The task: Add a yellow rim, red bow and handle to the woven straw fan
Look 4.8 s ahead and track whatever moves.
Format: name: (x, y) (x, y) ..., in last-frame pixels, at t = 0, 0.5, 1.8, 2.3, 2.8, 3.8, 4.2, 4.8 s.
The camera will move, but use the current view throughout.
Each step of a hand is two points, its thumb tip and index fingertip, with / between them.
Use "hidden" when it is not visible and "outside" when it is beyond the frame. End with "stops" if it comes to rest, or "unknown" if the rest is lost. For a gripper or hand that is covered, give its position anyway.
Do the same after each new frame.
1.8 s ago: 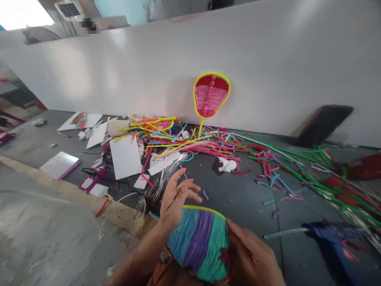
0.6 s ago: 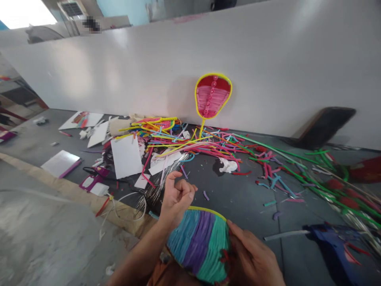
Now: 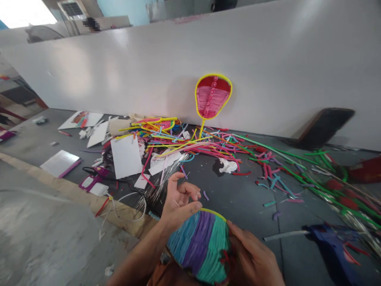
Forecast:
blue, purple and green woven fan with yellow rim: (198, 244) (198, 244) (198, 243) (199, 241) (201, 239) (224, 253) (222, 253) (219, 245)
left hand: (202, 203)/(184, 177) (200, 200)/(190, 180) (209, 213)/(212, 187) (217, 219)/(223, 213) (214, 217)/(221, 212) (233, 227)/(240, 217) (232, 228)/(238, 219) (227, 221)/(238, 214)
right hand: (234, 243)/(227, 224) (232, 244)/(226, 224) (237, 239)/(225, 224) (236, 237)/(224, 221) (235, 236)/(225, 221) (257, 247)/(245, 232) (253, 246)/(242, 231) (252, 243)/(243, 224)

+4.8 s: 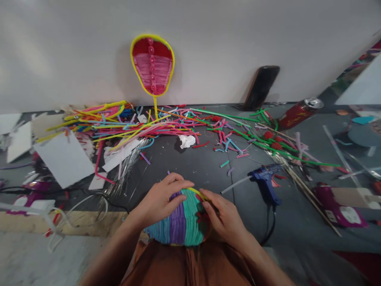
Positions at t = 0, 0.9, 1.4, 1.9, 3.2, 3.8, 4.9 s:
blue, purple and green woven fan with yellow rim: (177, 217) (171, 209) (178, 217) (177, 218) (178, 220) (180, 215) (179, 213)
left hand: (183, 195)/(193, 185) (172, 178)/(174, 171) (184, 186)/(190, 181) (181, 189)/(184, 165) unknown
right hand: (206, 205)/(198, 191) (236, 193)/(230, 181) (204, 191)/(194, 186) (205, 193)/(197, 191) (205, 198)/(198, 195) (225, 188)/(217, 179) unknown

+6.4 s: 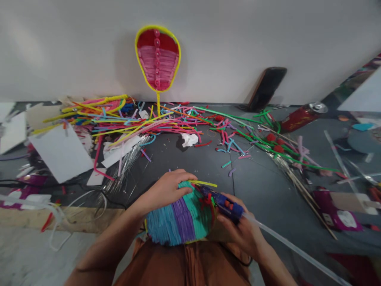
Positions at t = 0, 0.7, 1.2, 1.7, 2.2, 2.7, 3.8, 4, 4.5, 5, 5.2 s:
blue, purple and green woven fan with yellow rim: (180, 214) (179, 213) (179, 214) (179, 214) (177, 218) (177, 221) (172, 223) (172, 224) (180, 212) (197, 197) (190, 214)
blue hot glue gun: (227, 207) (260, 184) stops
left hand: (190, 188)/(198, 182) (189, 187)/(196, 181) (189, 189)/(197, 181) (190, 189)/(196, 178) (194, 188)/(202, 176) (192, 190)/(201, 176) (134, 177)/(131, 137) (159, 185)/(161, 155) (164, 206)/(168, 170) (157, 190)/(163, 186) (158, 180)/(161, 175)
right hand: (220, 214)/(219, 196) (262, 191)/(264, 176) (208, 191)/(199, 187) (209, 194)/(197, 191) (207, 198)/(196, 195) (201, 196)/(198, 206) (199, 202)/(195, 205) (198, 201)/(194, 205) (210, 190)/(205, 194) (243, 200)/(232, 194) (237, 248)/(224, 240)

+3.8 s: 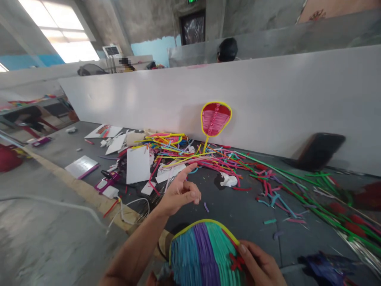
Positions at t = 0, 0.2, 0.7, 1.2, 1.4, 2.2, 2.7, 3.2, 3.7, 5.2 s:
blue, purple and green woven fan with yellow rim: (204, 256) (205, 256) (217, 244) (238, 236) (232, 247) (235, 250) (221, 277) (221, 265) (224, 260) (223, 260)
blue hot glue gun: (329, 269) (329, 269) (329, 269) (329, 269) (329, 269) (329, 269) (329, 269) (329, 269) (329, 269) (288, 274)
left hand: (196, 190)/(195, 162) (208, 205)/(211, 181) (206, 228)/(210, 198) (199, 212)/(204, 211) (203, 202)/(206, 199) (193, 223)/(197, 219) (215, 231)/(224, 213) (234, 231)/(239, 229) (234, 224)/(240, 224) (230, 233)/(236, 221)
right hand: (238, 245)/(230, 249) (237, 242)/(230, 247) (252, 234)/(245, 240) (297, 261)/(282, 251) outside (295, 285)/(278, 268) (241, 237)/(240, 247) (244, 229)/(235, 232) (249, 235)/(240, 231) outside

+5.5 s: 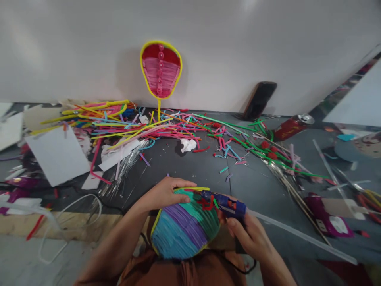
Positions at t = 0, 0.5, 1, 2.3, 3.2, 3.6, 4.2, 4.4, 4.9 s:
blue hot glue gun: (227, 206) (227, 204) (231, 206) (258, 195) stops
left hand: (191, 199)/(196, 186) (189, 200)/(196, 187) (189, 199)/(196, 186) (191, 199)/(197, 187) (198, 191)/(197, 195) (188, 190)/(187, 192) (183, 184)/(189, 177) (183, 186)/(188, 184) (185, 190)/(191, 185)
right hand: (228, 217)/(221, 220) (226, 216)/(220, 217) (229, 217)/(223, 213) (207, 199)/(200, 189) (216, 197)/(208, 187) (210, 207)/(202, 194) (212, 207)/(205, 190) (211, 209)/(204, 192) (210, 211)/(202, 194)

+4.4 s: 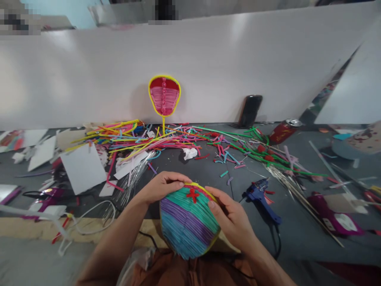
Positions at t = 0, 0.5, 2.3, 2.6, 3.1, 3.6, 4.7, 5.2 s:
blue hot glue gun: (258, 195) (258, 195) hidden (227, 194) (226, 195) (224, 196) (227, 196) (229, 197)
left hand: (185, 185)/(190, 185) (188, 187)/(192, 184) (189, 180)/(195, 178) (189, 181)/(195, 180) (189, 181)/(194, 181) stops

